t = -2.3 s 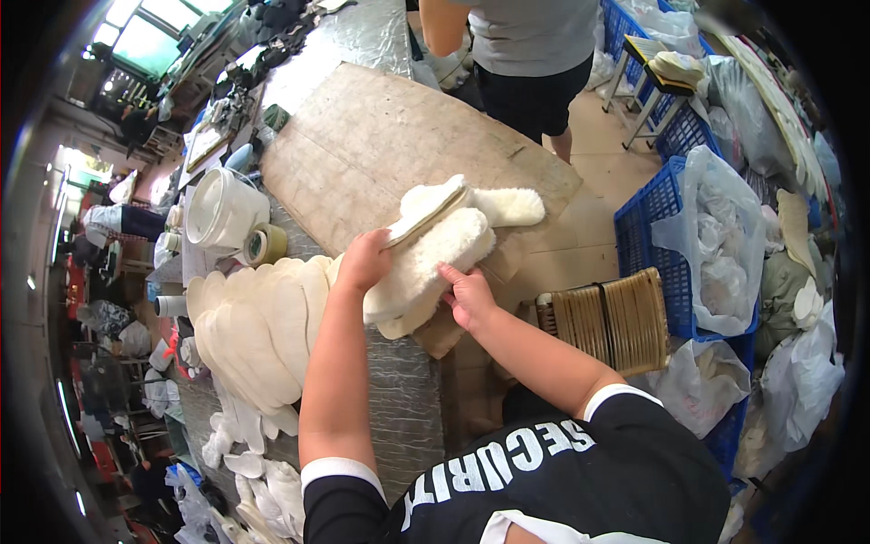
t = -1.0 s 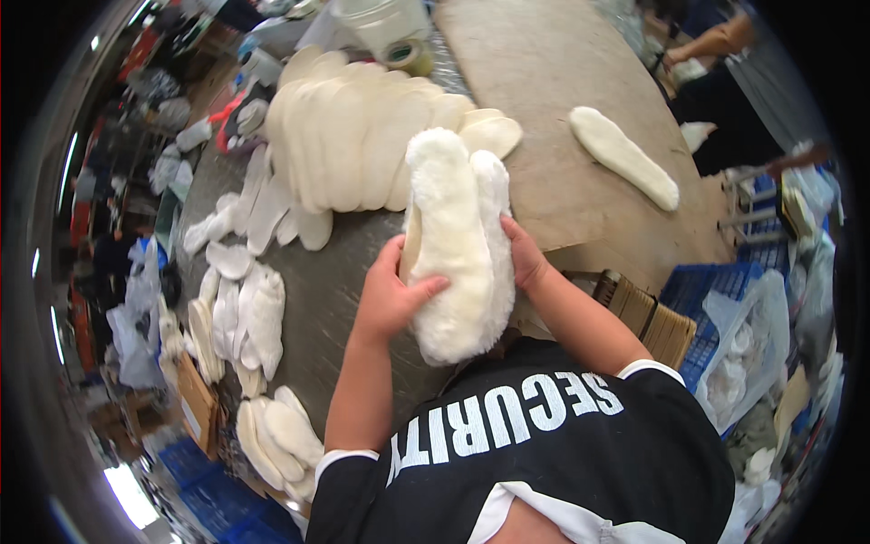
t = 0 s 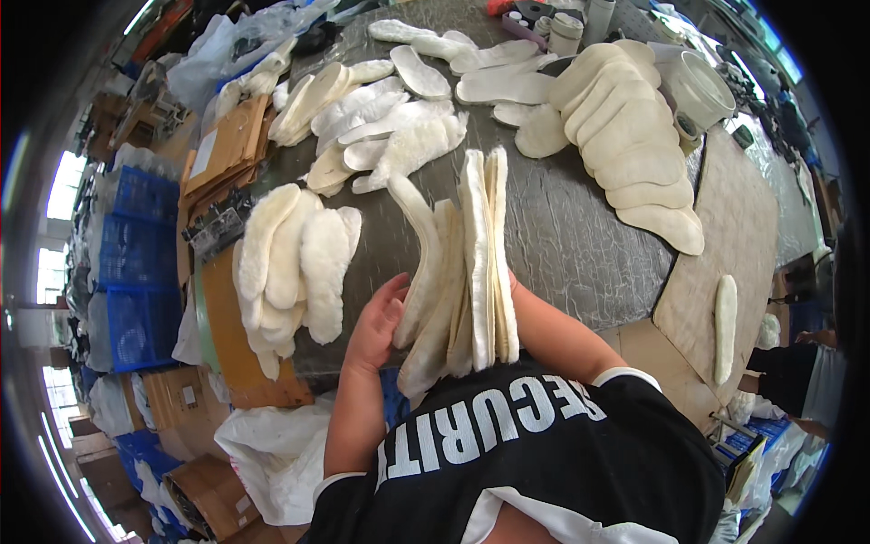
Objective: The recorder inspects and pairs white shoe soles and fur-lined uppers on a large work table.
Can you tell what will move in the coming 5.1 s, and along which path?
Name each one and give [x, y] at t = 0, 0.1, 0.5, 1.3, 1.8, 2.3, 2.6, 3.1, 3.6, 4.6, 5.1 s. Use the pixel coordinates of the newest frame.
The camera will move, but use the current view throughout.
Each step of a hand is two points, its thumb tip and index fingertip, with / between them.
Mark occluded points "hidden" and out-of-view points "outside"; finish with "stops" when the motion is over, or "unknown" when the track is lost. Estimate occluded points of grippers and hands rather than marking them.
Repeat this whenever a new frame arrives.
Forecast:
stack of fur-lined insoles: [459, 272] [463, 272] [468, 267] [477, 245] [428, 242] [350, 242] [348, 237] [281, 269] [254, 265] [278, 273] [273, 271]
left hand: [401, 303]/[403, 278] [429, 325]/[426, 280] [480, 335]/[441, 283] [484, 331]/[435, 291] [450, 324]/[403, 282] [301, 311]/[284, 283] [259, 306]/[236, 295] [236, 300]/[232, 282] [227, 302]/[215, 266] [237, 317]/[233, 305] [441, 280]/[441, 269]
right hand: [467, 249]/[441, 248] [467, 253]/[442, 253] [465, 251]/[435, 259] [471, 240]/[426, 260] [410, 232]/[361, 253] [373, 230]/[346, 246] [339, 213]/[324, 226] [291, 258]/[312, 237] [274, 241]/[286, 227] [377, 278]/[373, 268] [603, 273]/[599, 266]

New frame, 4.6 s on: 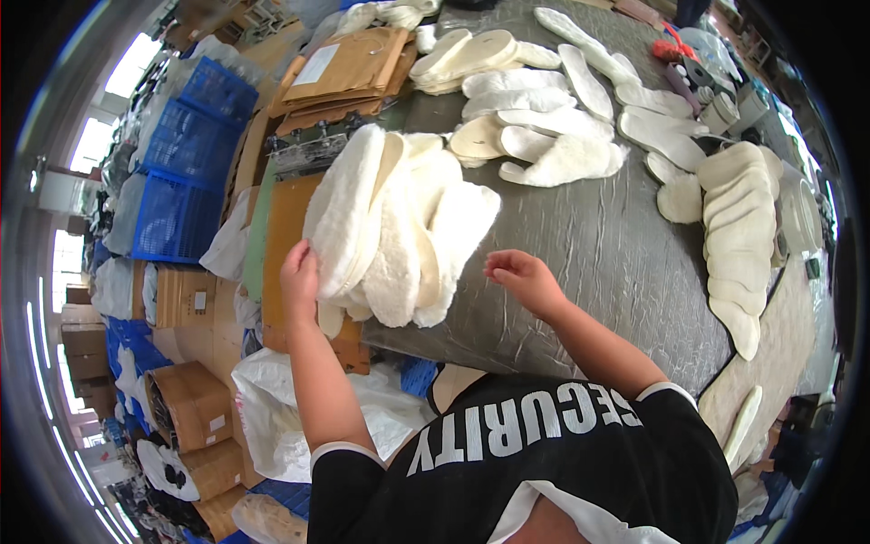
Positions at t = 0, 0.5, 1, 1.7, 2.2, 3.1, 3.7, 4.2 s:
single fur-lined insole: [744, 423] [744, 423] [744, 423] [770, 409] [726, 330] [502, 295] [356, 210] [337, 214]
left hand: [312, 258]/[309, 241] [566, 305]/[570, 294] [686, 384]/[689, 379] [709, 387]/[705, 381] [693, 308]/[691, 284] [491, 290]/[477, 275] [362, 222]/[329, 189] [362, 239]/[328, 200]
right hand: [495, 274]/[489, 261] [678, 345]/[677, 338] [707, 435]/[716, 435] [721, 431]/[722, 411] [711, 360]/[685, 351] [547, 324]/[524, 343] [550, 318]/[536, 323] [458, 278]/[450, 261]

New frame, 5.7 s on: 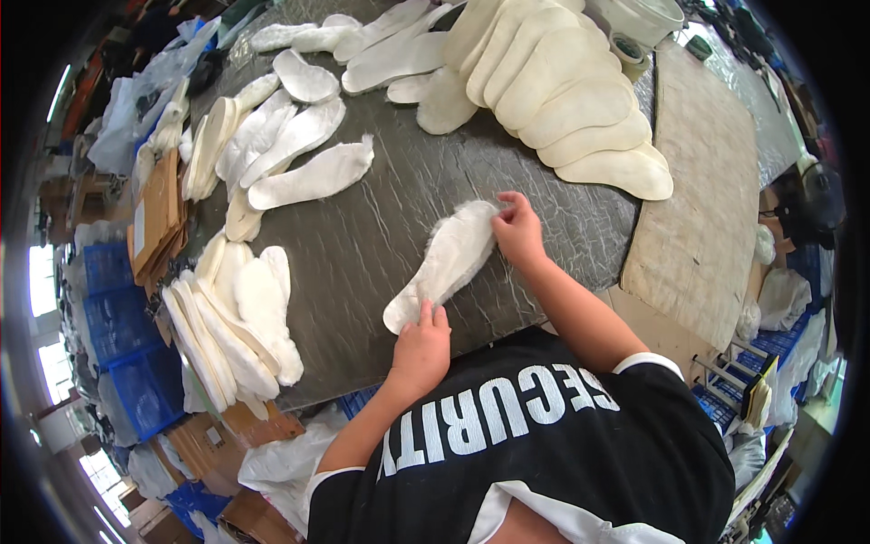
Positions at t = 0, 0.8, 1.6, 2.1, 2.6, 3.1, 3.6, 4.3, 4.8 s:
white fur liner: [444, 262] [482, 287] stops
white fur liner with tufted toe: [314, 174] [314, 174] [312, 177] [374, 193] [384, 201] [381, 199] [400, 205] [394, 191] [394, 191]
cream foam sole: hidden hidden hidden hidden hidden hidden hidden [545, 80] [595, 61]
left hand: [437, 333]/[434, 313] [482, 202]/[475, 202] [309, 193]/[314, 199] [383, 223]/[384, 223] [382, 232]/[386, 235] [434, 204]/[438, 191] [449, 219]/[467, 203] [406, 183]/[404, 180] [459, 157]/[463, 159]
right hand: [493, 221]/[498, 201] [571, 189]/[570, 178] [433, 220]/[427, 202] [441, 169]/[452, 159] [448, 174]/[452, 165] [452, 184]/[452, 181] [467, 188]/[471, 178] [502, 130]/[511, 103] [629, 67]/[624, 67]

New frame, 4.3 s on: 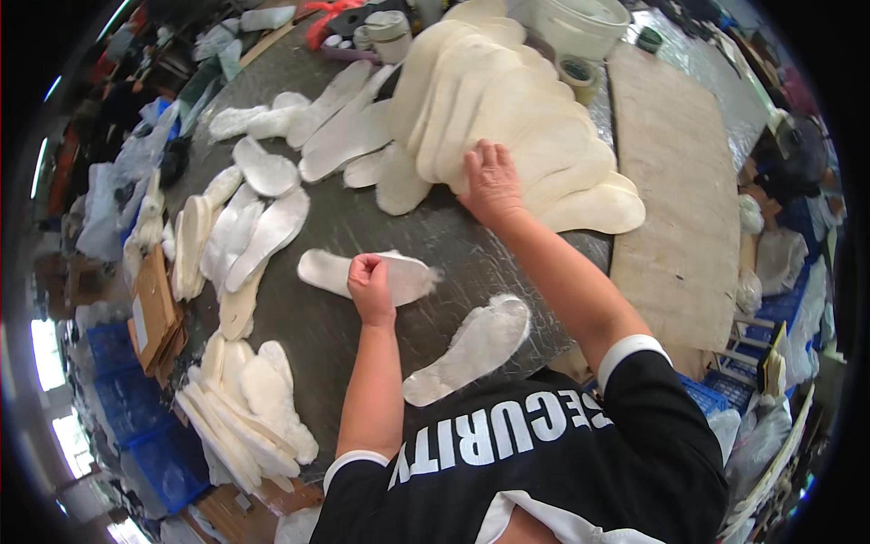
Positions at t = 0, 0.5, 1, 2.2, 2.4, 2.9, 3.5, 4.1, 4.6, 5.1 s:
white fur liner: [470, 350] [470, 350] [470, 350] [487, 313] [490, 312] [486, 309] [487, 307] [485, 306] [488, 305] [479, 327]
cream foam sole: [500, 129] [548, 101] [445, 245] [478, 348] [481, 348] [484, 343] [483, 342] [482, 341] [487, 338] [494, 343]
left hand: [382, 263]/[378, 261] [426, 234]/[431, 233] [408, 198]/[468, 178] [478, 405]/[448, 358] [476, 402]/[457, 352] [477, 396]/[462, 346] unknown
right hand: [466, 191]/[470, 162] [583, 104]/[578, 104] [502, 340]/[490, 335] [516, 326]/[515, 314] [516, 326]/[516, 315] [516, 325]/[511, 317] [515, 327]/[506, 319] [518, 325]/[506, 315] [515, 324]/[511, 311] [533, 329]/[532, 316]

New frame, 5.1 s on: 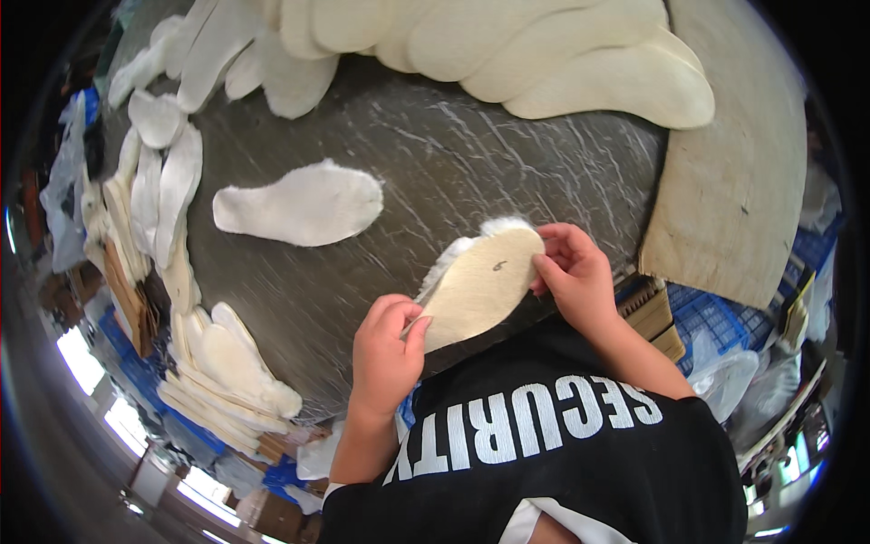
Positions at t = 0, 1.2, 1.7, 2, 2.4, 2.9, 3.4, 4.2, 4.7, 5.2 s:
white fur liner: [455, 254] [387, 315] [388, 321] [378, 338] [378, 342] [381, 346] [387, 348] [406, 337] [397, 351] [396, 358]
cream foam sole: [473, 288] [440, 307] [440, 315] [448, 308] [454, 307] [463, 307] [462, 314] [452, 315] stops
left hand: [423, 324]/[415, 313] [356, 328]/[366, 316] [397, 319]/[402, 314] [399, 330]/[406, 324] [404, 332]/[411, 330] [408, 340]/[414, 337] [409, 344]/[417, 342] [429, 356]/[413, 351] [416, 369]/[400, 364] [417, 364]/[403, 354]
right hand: [534, 258]/[532, 236] [416, 345]/[404, 333] [416, 326]/[415, 317] [423, 311]/[424, 302] [429, 307]/[430, 298] [435, 308]/[436, 299] [437, 319]/[432, 312] [447, 347]/[431, 324] [436, 338]/[420, 317] [438, 344]/[426, 328]

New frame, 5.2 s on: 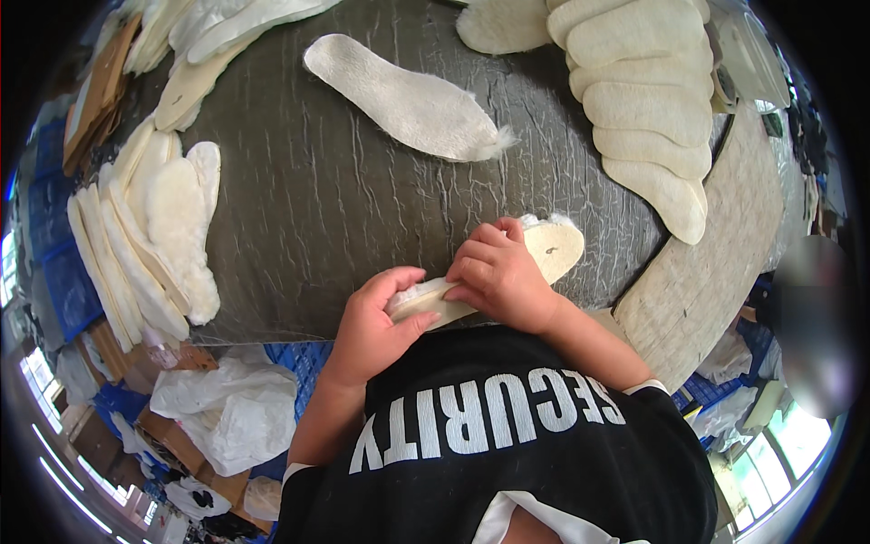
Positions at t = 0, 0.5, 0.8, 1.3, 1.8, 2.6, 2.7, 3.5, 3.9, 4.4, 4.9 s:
white fur liner: [428, 291] [461, 282] [456, 280] [492, 283] [502, 322] [498, 328] [467, 320] [469, 249] [450, 251] [87, 232] [85, 233]
cream foam sole: [487, 279] [477, 291] [473, 291] [495, 266] [500, 306] [496, 307] [468, 295] hidden hidden [95, 235] [92, 235]
left hand: [423, 313]/[415, 296] [418, 315]/[412, 301] [412, 307]/[406, 295] [412, 322]/[396, 228] [448, 311]/[448, 293] [424, 307]/[437, 292] [419, 304]/[430, 291] [425, 274]/[410, 222] [437, 280]/[434, 224] [128, 307]/[84, 311] [106, 250]/[89, 244]
right hand: [454, 300]/[454, 279] [476, 300]/[474, 264] [478, 295]/[480, 268] [483, 262]/[475, 267] [475, 306]/[461, 311] [482, 281]/[474, 307] [487, 326]/[476, 303] [438, 276]/[439, 230] [454, 296]/[458, 224] [509, 199]/[523, 170] [493, 165]/[493, 160]

